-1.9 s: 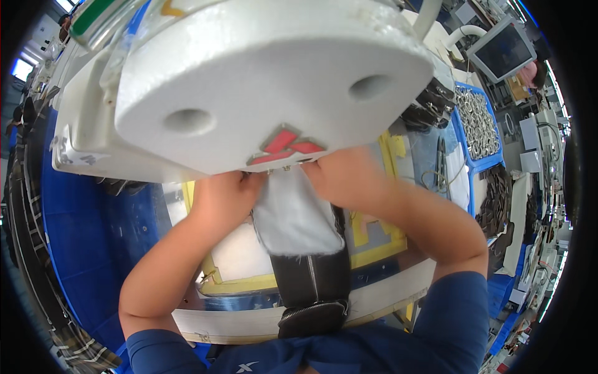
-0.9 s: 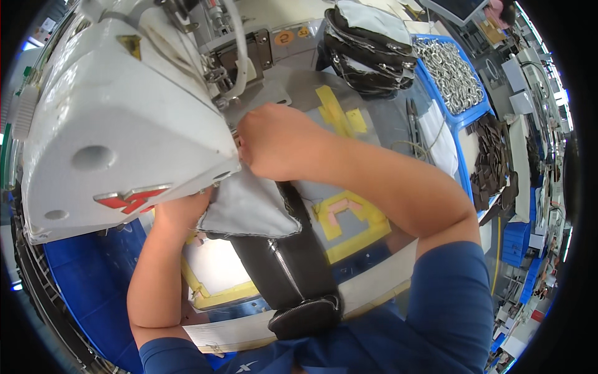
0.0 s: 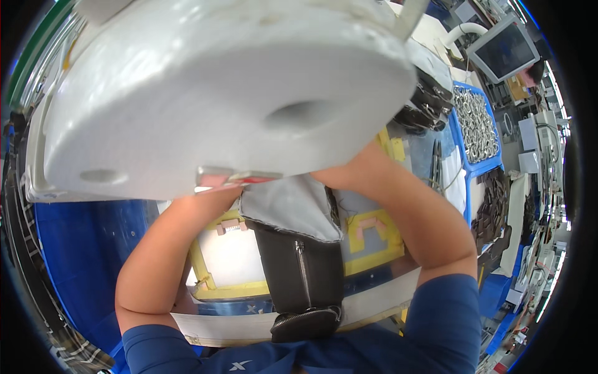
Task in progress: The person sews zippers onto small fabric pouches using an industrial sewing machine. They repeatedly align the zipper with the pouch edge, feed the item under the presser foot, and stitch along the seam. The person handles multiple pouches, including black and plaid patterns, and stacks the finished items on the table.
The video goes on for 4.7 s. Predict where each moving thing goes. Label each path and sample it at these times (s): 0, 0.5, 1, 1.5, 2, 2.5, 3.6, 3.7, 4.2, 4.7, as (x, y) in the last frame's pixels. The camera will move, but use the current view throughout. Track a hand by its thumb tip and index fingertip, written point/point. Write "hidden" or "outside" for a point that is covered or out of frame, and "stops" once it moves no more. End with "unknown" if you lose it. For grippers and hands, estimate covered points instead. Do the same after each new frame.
black zipper panel with gray-lined pouch: (297, 241) (295, 243) (298, 242) (300, 239) (307, 238) (310, 245) (310, 247) (315, 247) (319, 249) (294, 246)
left hand: (235, 180)/(236, 166) (236, 170)/(241, 154) (244, 173)/(245, 154) (242, 235)/(227, 202) (293, 251)/(282, 228) (264, 255)/(271, 236) (270, 262)/(269, 244) (277, 262)/(274, 242) (295, 282)/(305, 241) (296, 342)/(314, 329)
right hand: (297, 147)/(307, 147) (300, 152)/(312, 152) (302, 147)/(309, 147) (305, 152)/(310, 151) (307, 154)/(300, 139) (309, 153)/(304, 147) (306, 158)/(301, 149) (313, 157)/(308, 149) (312, 153)/(306, 138) (315, 249)/(311, 209)

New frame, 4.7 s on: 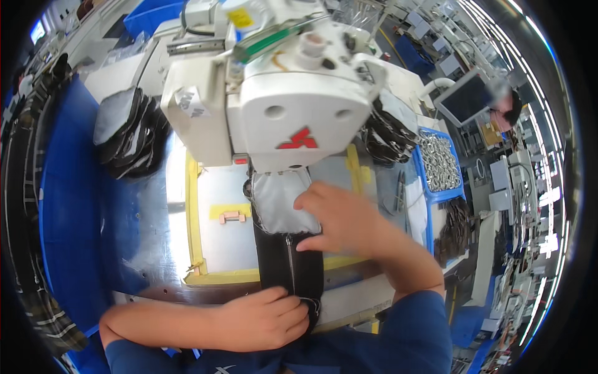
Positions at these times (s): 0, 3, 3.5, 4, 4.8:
black and plaid zipper panel: (34, 201) (34, 201) (29, 190) (173, 242) (273, 233)
left hand: (283, 331)/(300, 318) (72, 291)/(60, 285) (25, 264)/(21, 272) outside (288, 245)/(292, 222)
right hand: (303, 243)/(303, 208) (536, 195)/(524, 170) (524, 291)/(487, 258) (305, 323)/(221, 295) (306, 241)/(296, 210)

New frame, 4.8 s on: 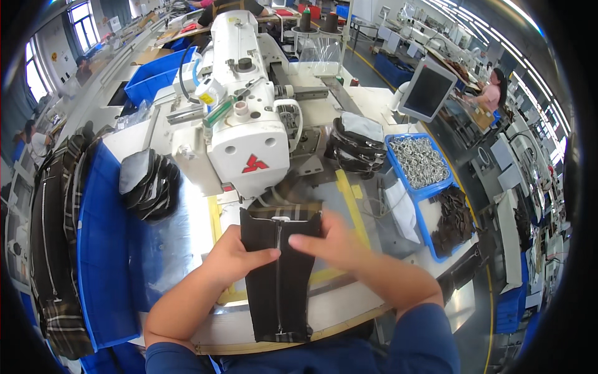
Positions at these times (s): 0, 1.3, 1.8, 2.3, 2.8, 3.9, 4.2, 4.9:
black and plaid zipper panel: (279, 257) (282, 245) (277, 243) (271, 249) (271, 260) (274, 256) (278, 254) (284, 256)
left hand: (277, 251)/(280, 235) (272, 287)/(283, 286) (270, 292)/(279, 286) (260, 282)/(267, 283) (275, 298)/(276, 301) (260, 285)/(270, 282) (263, 282)/(267, 283) (275, 301)/(272, 287)
right hand: (288, 244)/(281, 224) (282, 266)/(273, 243) (274, 265)/(272, 248) (297, 270)/(281, 237) (301, 281)/(292, 272) (299, 293)/(293, 284) (299, 293)/(292, 285) (304, 286)/(298, 278)

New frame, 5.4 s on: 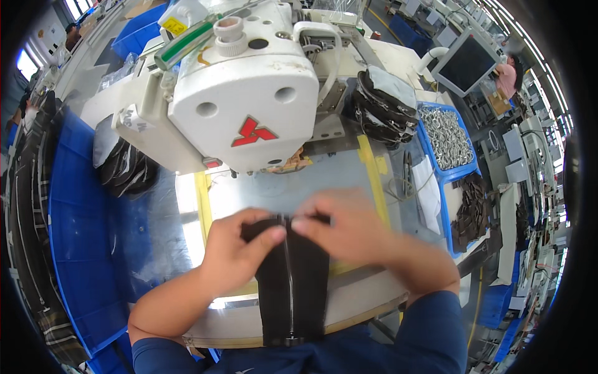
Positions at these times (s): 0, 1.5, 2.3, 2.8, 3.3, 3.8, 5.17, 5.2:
black and plaid zipper panel: (291, 271) (310, 261) (307, 242) (307, 249) (310, 246) (310, 248) (291, 254) (290, 254)
small dark leather tab: hidden hidden hidden (463, 187) (349, 169) hidden hidden hidden
left hand: (282, 236)/(277, 221) (300, 252)/(293, 196) (286, 250)/(285, 191) (288, 247)/(287, 190) (299, 245)/(294, 194) (308, 255)/(299, 207) (281, 242)/(273, 189) (280, 243)/(271, 189)
right hand: (298, 228)/(298, 218) (298, 223)/(301, 195) (405, 181)/(408, 178) (460, 192)/(464, 185) (359, 173)/(359, 164) (311, 194)/(302, 184) (296, 194)/(290, 187) (295, 194)/(289, 187)

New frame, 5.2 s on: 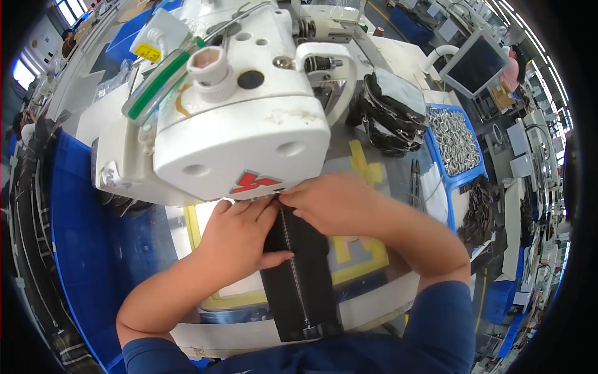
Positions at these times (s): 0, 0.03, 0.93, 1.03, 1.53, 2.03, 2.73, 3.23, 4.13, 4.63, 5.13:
black and plaid zipper panel: (297, 271) (296, 271) (298, 268) (295, 268) (293, 268) (313, 260) (313, 262) stops
small metal ring: hidden hidden hidden hidden hidden hidden (369, 186) (301, 206) hidden hidden hidden
left hand: (287, 259)/(277, 205) (286, 259)/(275, 206) (287, 265)/(274, 205) (288, 264)/(274, 204) (282, 267)/(269, 209) (293, 267)/(286, 210) (297, 261)/(298, 220) (302, 260)/(297, 214) (301, 261)/(296, 212) (296, 258)/(295, 209) (294, 256)/(291, 209)
right hand: (301, 212)/(295, 203) (300, 212)/(294, 202) (298, 214)/(292, 201) (297, 217)/(289, 201) (296, 220)/(287, 206) (387, 177)/(383, 169) (376, 183)/(372, 176) (317, 210)/(308, 204) (313, 198)/(304, 190) (321, 215)/(307, 192) (315, 212)/(309, 199)

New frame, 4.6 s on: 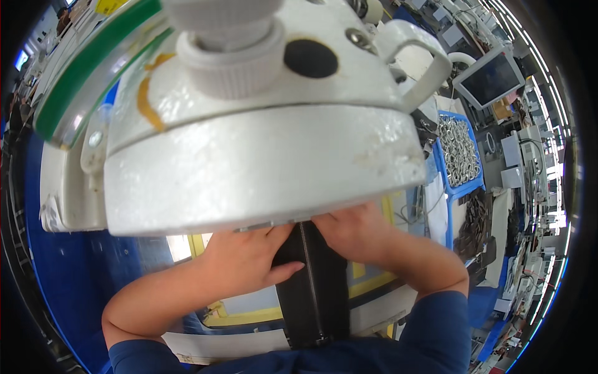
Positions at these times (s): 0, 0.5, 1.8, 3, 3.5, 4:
black and plaid zipper panel: (312, 276) (312, 277) (282, 274) (288, 289) stops
left hand: (291, 267)/(292, 214) (289, 265)/(288, 214) (277, 254)/(263, 212) (284, 275)/(261, 208) (286, 271)/(264, 206) (287, 271)/(264, 216)
right hand: (321, 223)/(308, 197) (314, 218)/(309, 204) (289, 212)/(286, 205) (270, 266)/(281, 201) (271, 265)/(283, 202) (273, 267)/(286, 204)

